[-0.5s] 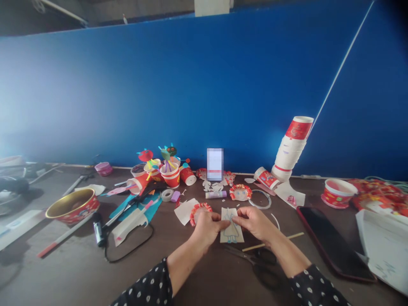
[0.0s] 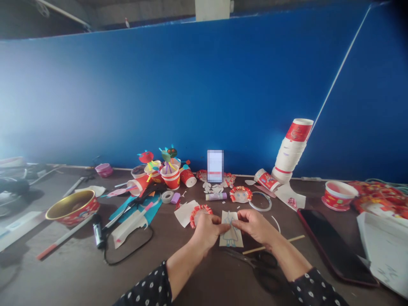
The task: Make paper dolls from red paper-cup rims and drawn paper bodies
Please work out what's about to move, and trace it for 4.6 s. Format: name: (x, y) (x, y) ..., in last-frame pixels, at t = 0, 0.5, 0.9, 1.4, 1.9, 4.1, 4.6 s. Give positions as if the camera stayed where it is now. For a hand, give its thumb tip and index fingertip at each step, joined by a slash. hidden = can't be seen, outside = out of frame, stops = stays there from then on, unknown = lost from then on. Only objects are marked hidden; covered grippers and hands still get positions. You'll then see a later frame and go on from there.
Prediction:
white marker with pink end: (135, 221) (135, 221) (135, 221) (135, 221) (135, 221) (188, 186) (253, 200)
left hand: (231, 225)/(222, 232) (232, 226)/(224, 235) (234, 237)/(235, 238) (233, 246)/(234, 245) (234, 250)/(238, 242) (239, 250)/(242, 244) (236, 251)/(237, 244)
right hand: (232, 221)/(237, 228) (233, 222)/(237, 228) (238, 224)/(244, 230) (239, 225)/(243, 228) (239, 226)/(246, 224) (191, 199)/(188, 198) (251, 205)/(251, 203)

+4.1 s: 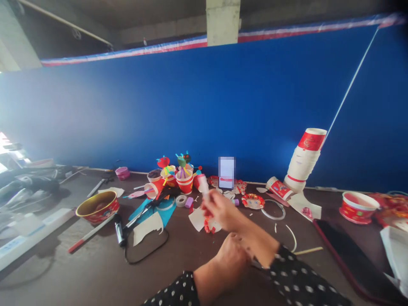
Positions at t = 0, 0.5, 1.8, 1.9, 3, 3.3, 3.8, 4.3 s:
white marker with pink end: (205, 190) (268, 207) (272, 214) (267, 214) (252, 222) (251, 223) (252, 221) (253, 218)
right hand: (207, 204)/(203, 203) (265, 213)/(265, 211) (263, 212)/(260, 211) (259, 213)/(255, 212) (248, 223)/(248, 227) (247, 224)/(246, 227) (248, 222)/(248, 225) (249, 221)/(248, 223)

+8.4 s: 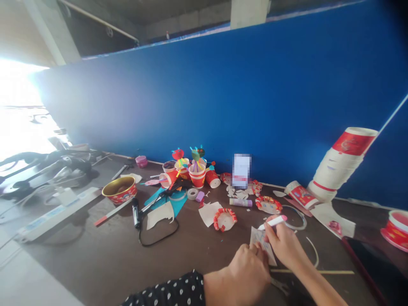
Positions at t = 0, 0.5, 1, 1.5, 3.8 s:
white paper with doll drawing: (262, 246) (264, 245) (263, 244) (264, 245) (262, 236)
white marker with pink end: (273, 223) (275, 224) (266, 223) (294, 218) (212, 205)
left hand: (264, 272)/(263, 261) (266, 268)/(263, 260) (266, 267)/(262, 259) (266, 274)/(264, 254) (267, 254)/(265, 256)
right hand: (267, 223)/(267, 224) (266, 223)/(268, 226) (258, 224)/(261, 228) (288, 213)/(295, 222) (215, 204)/(214, 206)

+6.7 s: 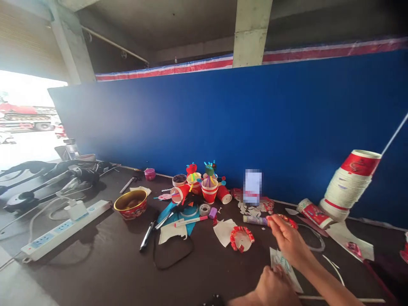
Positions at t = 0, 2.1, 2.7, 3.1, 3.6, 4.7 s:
white marker with blue end and coral cap: (270, 222) hidden (308, 245) (307, 242) (311, 242) (291, 249)
left hand: (291, 284)/(287, 280) (290, 303)/(285, 276) (289, 304)/(286, 276) (289, 305)/(287, 278) (288, 302)/(286, 278) (286, 299)/(284, 278)
right hand: (267, 222)/(264, 223) (303, 227)/(298, 235) (306, 250)/(303, 241) (301, 245)/(295, 236) (297, 240)/(288, 231) (278, 250)/(281, 259)

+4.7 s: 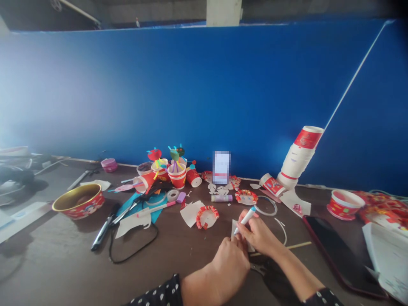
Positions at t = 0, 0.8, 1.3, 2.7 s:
right hand: (239, 222)/(241, 228) (241, 219)/(242, 223) (241, 223)/(241, 225) (243, 217)/(241, 217)

